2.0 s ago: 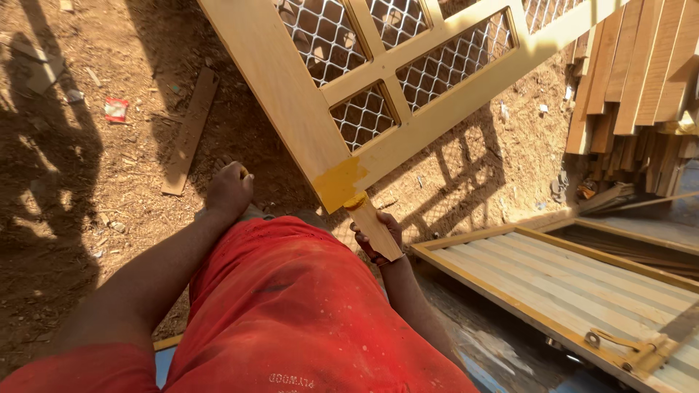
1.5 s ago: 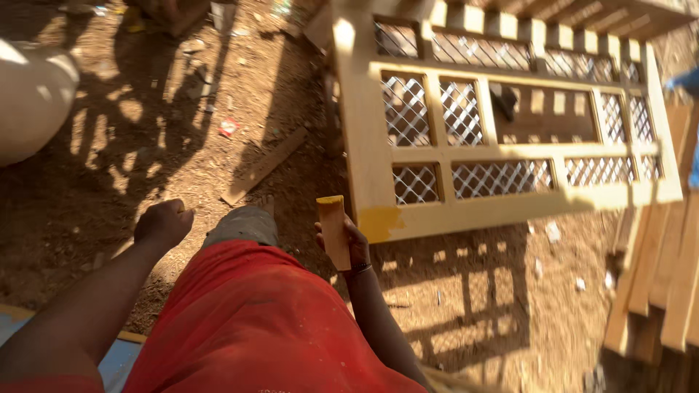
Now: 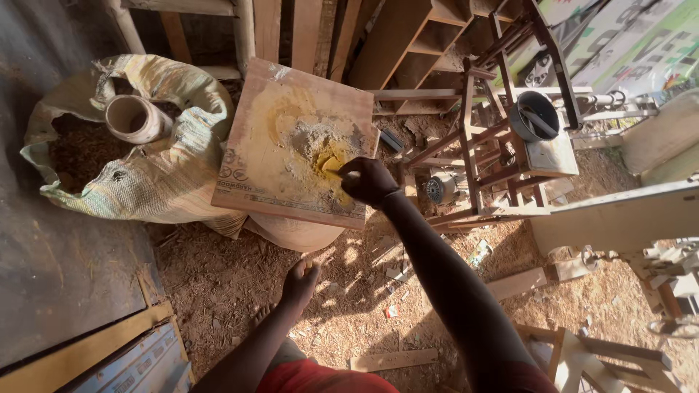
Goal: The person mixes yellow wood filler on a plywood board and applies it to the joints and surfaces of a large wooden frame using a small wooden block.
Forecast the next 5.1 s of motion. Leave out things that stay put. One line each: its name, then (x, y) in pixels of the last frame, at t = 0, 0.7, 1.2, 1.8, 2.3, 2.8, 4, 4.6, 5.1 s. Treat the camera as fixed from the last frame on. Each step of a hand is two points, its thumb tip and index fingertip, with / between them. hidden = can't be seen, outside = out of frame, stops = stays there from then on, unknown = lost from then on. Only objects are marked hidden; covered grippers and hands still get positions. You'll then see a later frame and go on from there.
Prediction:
small flat wooden block (filler spreader): (335, 170) outside outside outside outside outside outside outside outside
left hand: (317, 266)/(316, 277) (336, 329)/(336, 331) outside outside outside outside outside outside outside
right hand: (346, 182)/(339, 175) (454, 391)/(436, 367) outside outside outside outside outside outside outside

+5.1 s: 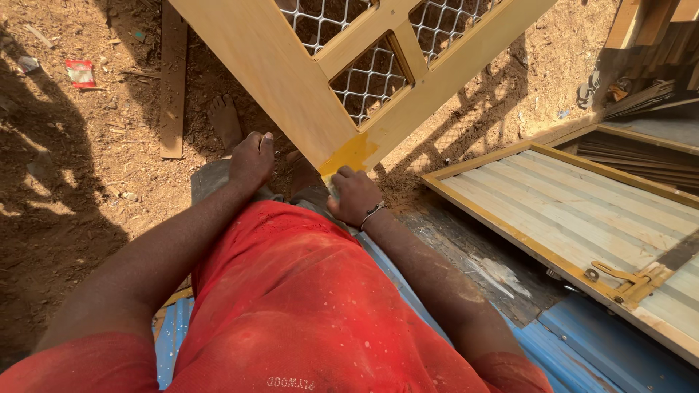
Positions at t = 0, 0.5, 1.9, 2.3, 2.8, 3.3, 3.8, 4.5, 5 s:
small flat wooden block (filler spreader): (332, 188) (327, 194) (454, 212) (460, 195) (449, 170) (483, 151) (530, 121) (570, 67) (609, 81)
left hand: (270, 135)/(264, 150) (296, 156)/(302, 141) (420, 173)/(424, 146) (417, 164)/(403, 129) (361, 183)/(328, 165) (421, 133)/(413, 98) (439, 104)/(440, 68) (462, 89)/(427, 71) (560, 25)/outside
right hand: (333, 197)/(335, 181) (320, 192)/(324, 186) (451, 209)/(450, 209) (455, 191)/(453, 186) (448, 168)/(444, 163) (490, 142)/(480, 131) (548, 108)/(535, 93) (586, 51)/(568, 50) (628, 67)/(610, 62)

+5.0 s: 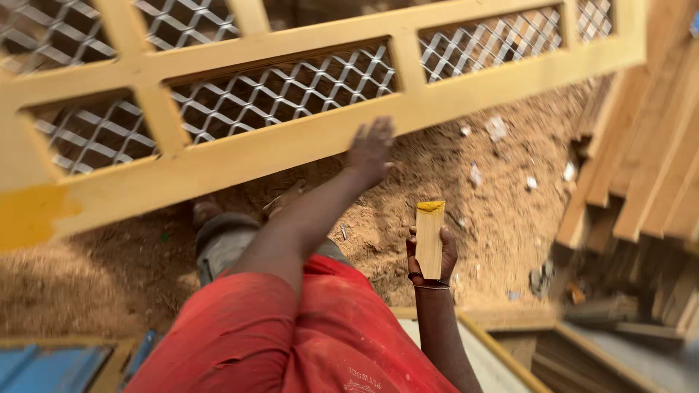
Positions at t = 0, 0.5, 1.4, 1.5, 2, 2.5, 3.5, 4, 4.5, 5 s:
small flat wooden block (filler spreader): (429, 239) (335, 165) (208, 150) (191, 146) (172, 155) (157, 148) (165, 156) (157, 121) (157, 161) (158, 141)
left hand: (393, 164)/(393, 124) (138, 276)/(71, 271) (135, 230)/(68, 205) (105, 254)/(33, 252) (191, 231)/(148, 227) (173, 230)/(150, 221) (185, 216)/(170, 213) (172, 220)/(162, 218) (178, 214)/(169, 214) (188, 211)/(175, 209)
right hand: (446, 228)/(433, 217) (343, 145)/(325, 138) (195, 140)/(183, 132) (194, 154)/(176, 139) (189, 163)/(163, 158) (157, 154)/(152, 144) (189, 163)/(157, 156) (153, 129)/(148, 118) (178, 166)/(149, 169) (161, 150)/(153, 141)

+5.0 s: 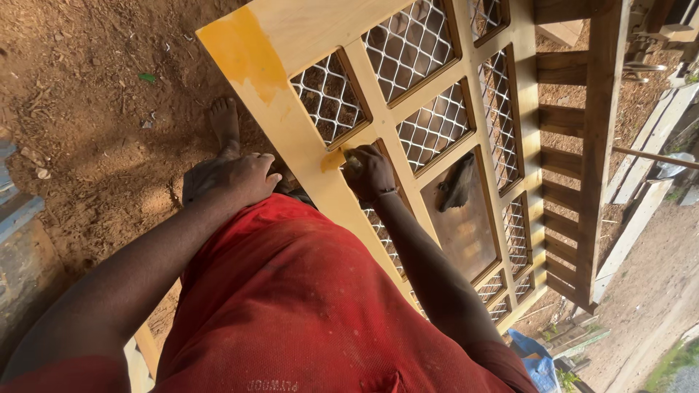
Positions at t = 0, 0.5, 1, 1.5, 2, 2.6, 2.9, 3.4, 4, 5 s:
small flat wooden block (filler spreader): (351, 162) (355, 196) (381, 136) (419, 185) (433, 192) (382, 131) (386, 134) (368, 151) (381, 125) (377, 134)
left hand: (278, 178)/(268, 159) (310, 187)/(315, 179) (346, 183)/(351, 176) (374, 169)/(406, 137) (380, 188)/(389, 169) (336, 182)/(350, 167) (334, 177)/(346, 164) (327, 172)/(338, 159) (330, 166)/(340, 155) (309, 151)/(318, 142)
right hand: (346, 167)/(347, 154) (356, 185)/(348, 178) (382, 147)/(379, 131) (429, 176)/(431, 164) (447, 188)/(443, 174) (379, 150)/(380, 129) (385, 146)/(381, 132) (367, 151)/(365, 152) (379, 142)/(374, 122) (374, 135)/(375, 128)

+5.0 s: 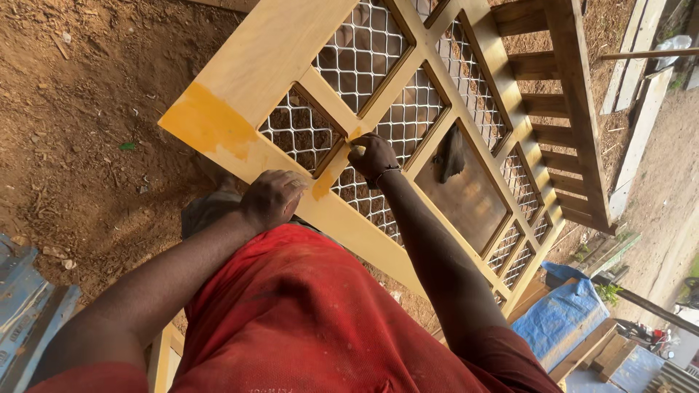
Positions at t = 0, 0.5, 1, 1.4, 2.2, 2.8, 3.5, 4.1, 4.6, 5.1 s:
small flat wooden block (filler spreader): (357, 151) (368, 187) (376, 147) (370, 132) (375, 125) (372, 133) (368, 143) (355, 140) (345, 128) (369, 147)
left hand: (299, 196)/(304, 186) (331, 158)/(338, 145) (338, 171)/(340, 163) (341, 178)/(343, 166) (304, 167)/(307, 154) (314, 168)/(319, 158) (323, 170)/(328, 162) (314, 161)/(318, 154) (306, 144)/(310, 139) (307, 153)/(312, 146)
right hand: (354, 153)/(353, 145) (367, 177)/(358, 170) (380, 156)/(379, 139) (374, 147)/(368, 130) (373, 125)/(370, 118) (384, 145)/(365, 130) (361, 148)/(363, 141) (347, 137)/(354, 134) (350, 133)/(338, 128) (370, 155)/(361, 147)

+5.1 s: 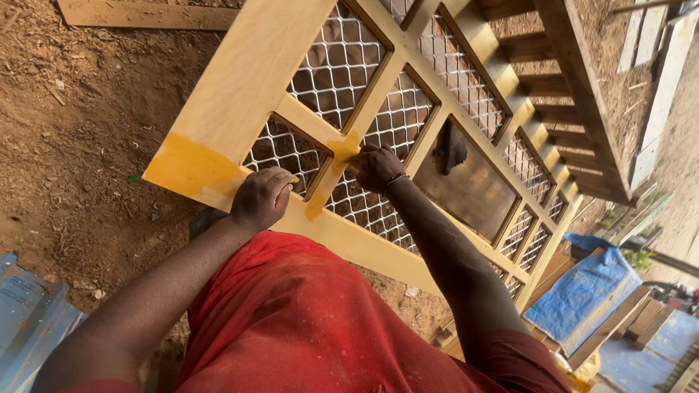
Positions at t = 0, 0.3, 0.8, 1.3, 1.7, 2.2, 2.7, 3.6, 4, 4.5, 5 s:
small flat wooden block (filler spreader): (355, 164) (358, 177) (342, 168) (363, 210) (361, 177) (361, 204) (346, 189) (271, 234) (233, 245) (245, 167) (303, 114)
left hand: (288, 187)/(292, 179) (295, 190)/(301, 183) (307, 188)/(312, 181) (306, 187)/(311, 181) (330, 181)/(334, 174) (314, 195)/(317, 190) (297, 204)/(302, 192) (230, 69)/(244, 12) (206, 172)/(255, 146) outside (265, 82)/(308, 77)
right hand: (357, 172)/(347, 164) (362, 181)/(362, 172) (343, 172)/(341, 170) (368, 198)/(361, 191) (354, 180)/(367, 169) (376, 192)/(363, 183) (362, 177)/(345, 168) (295, 227)/(288, 216) (260, 254)/(255, 227) (266, 167)/(264, 161) (276, 124)/(305, 109)

